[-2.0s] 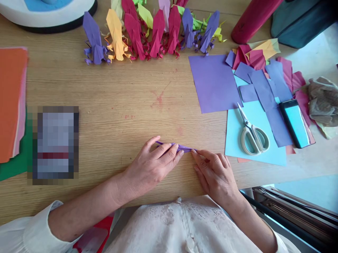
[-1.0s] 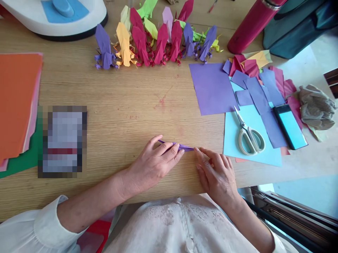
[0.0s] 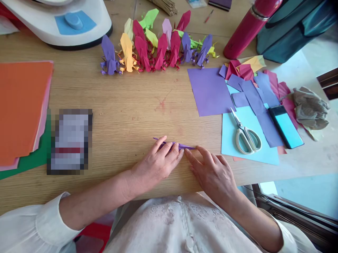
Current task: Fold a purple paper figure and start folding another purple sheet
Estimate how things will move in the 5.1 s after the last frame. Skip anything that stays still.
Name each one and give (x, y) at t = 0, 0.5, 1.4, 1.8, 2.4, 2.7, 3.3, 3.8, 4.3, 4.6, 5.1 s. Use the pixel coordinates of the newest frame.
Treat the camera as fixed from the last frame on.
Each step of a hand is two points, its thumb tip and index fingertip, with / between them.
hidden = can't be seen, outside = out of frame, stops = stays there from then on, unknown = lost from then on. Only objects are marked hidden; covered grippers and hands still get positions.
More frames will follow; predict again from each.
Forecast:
purple origami figure: (174, 145) (174, 145) (173, 144) (173, 145) (172, 145) (169, 144) (177, 147) (175, 143) (175, 132) (173, 135) (171, 138)
left hand: (172, 160)/(183, 150) (172, 158)/(183, 151) (177, 159)/(186, 146) (179, 159)/(186, 146) (182, 162)/(186, 148) (183, 163)/(187, 148) (175, 150)/(179, 143) (176, 149)/(176, 147) (178, 126)/(178, 134) (176, 129)/(172, 137) (171, 126)/(172, 139)
right hand: (196, 163)/(188, 151) (198, 164)/(192, 149) (193, 162)/(190, 147) (195, 164)/(194, 147) (199, 163)/(194, 150) (193, 163)/(187, 147) (194, 162)/(191, 148) (188, 145)/(186, 141) (180, 120)/(186, 127) (178, 117)/(179, 131) (174, 123)/(179, 131)

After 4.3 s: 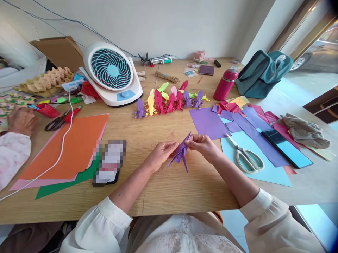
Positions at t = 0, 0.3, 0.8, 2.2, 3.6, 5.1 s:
left hand: (183, 145)/(184, 152) (183, 149)/(181, 156) (179, 146)/(180, 157) (173, 149)/(178, 147) (173, 150)/(175, 149) (176, 154)/(177, 156)
right hand: (184, 141)/(190, 148) (183, 140)/(185, 151) (180, 144)/(185, 151) (181, 150)/(177, 152) (182, 152)/(174, 145) (182, 150)/(179, 146)

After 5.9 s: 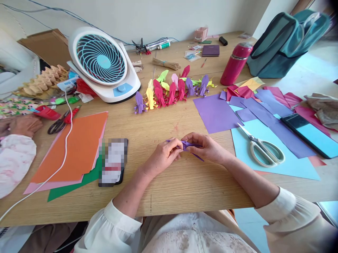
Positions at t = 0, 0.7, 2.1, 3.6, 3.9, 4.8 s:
left hand: (181, 150)/(182, 152) (181, 147)/(178, 128) (177, 143)/(180, 144) (179, 151)/(180, 153) (179, 150)/(180, 152) (178, 148)/(178, 147)

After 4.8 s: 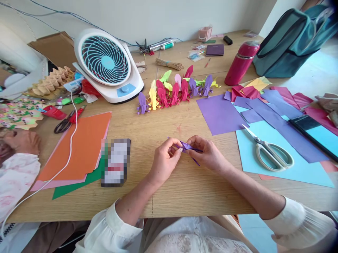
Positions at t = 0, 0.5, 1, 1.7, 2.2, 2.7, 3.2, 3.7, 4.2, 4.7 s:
purple origami figure: (186, 147) (184, 147) (183, 147) (185, 147) (185, 147) (186, 151) (186, 149) (189, 155) (187, 137) (184, 145)
left hand: (181, 150)/(180, 149) (183, 147)/(173, 130) (181, 146)/(177, 135) (185, 146)/(182, 148) (184, 146)/(181, 146) (186, 144)/(184, 148) (185, 146)/(181, 149) (182, 158)/(181, 162) (186, 147)/(182, 150) (193, 155)/(188, 158)
right hand: (185, 151)/(187, 149) (183, 153)/(184, 151) (183, 152)/(185, 154) (182, 150)/(187, 153) (182, 150)/(185, 153) (183, 154)/(187, 158) (185, 153)/(186, 156) (191, 158)/(189, 159) (198, 137)/(190, 140) (185, 148)/(185, 151)

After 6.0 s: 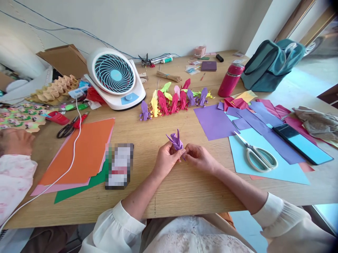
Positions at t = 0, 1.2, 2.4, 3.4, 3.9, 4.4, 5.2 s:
purple origami figure: (176, 143) (184, 146) (182, 149) (181, 141) (177, 141) stops
left hand: (187, 150)/(182, 150) (189, 154)/(185, 157) (187, 151)/(182, 151) stops
right hand: (183, 155)/(186, 158) (188, 148)/(188, 148) (184, 151)/(186, 153) (182, 156)/(185, 159) (185, 157)/(187, 160) (184, 157)/(186, 159) (182, 156)/(187, 160)

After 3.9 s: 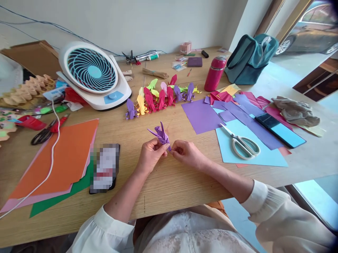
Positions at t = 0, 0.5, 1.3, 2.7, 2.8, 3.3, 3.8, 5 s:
purple origami figure: (163, 137) (161, 136) (161, 138) (161, 139) (160, 139) (163, 140) (165, 141) (169, 148)
left hand: (170, 145)/(167, 148) (170, 144)/(166, 147) (171, 144)/(167, 147) (171, 144)/(168, 149) (171, 145)/(168, 149) (172, 145)/(170, 151) (162, 140)/(169, 135) (176, 148)/(172, 150)
right hand: (173, 153)/(175, 155) (172, 152)/(174, 154) (169, 151)/(175, 156) (168, 152)/(180, 158) (168, 153)/(181, 158) (168, 152)/(174, 160) (173, 147)/(180, 162) (172, 144)/(176, 145)

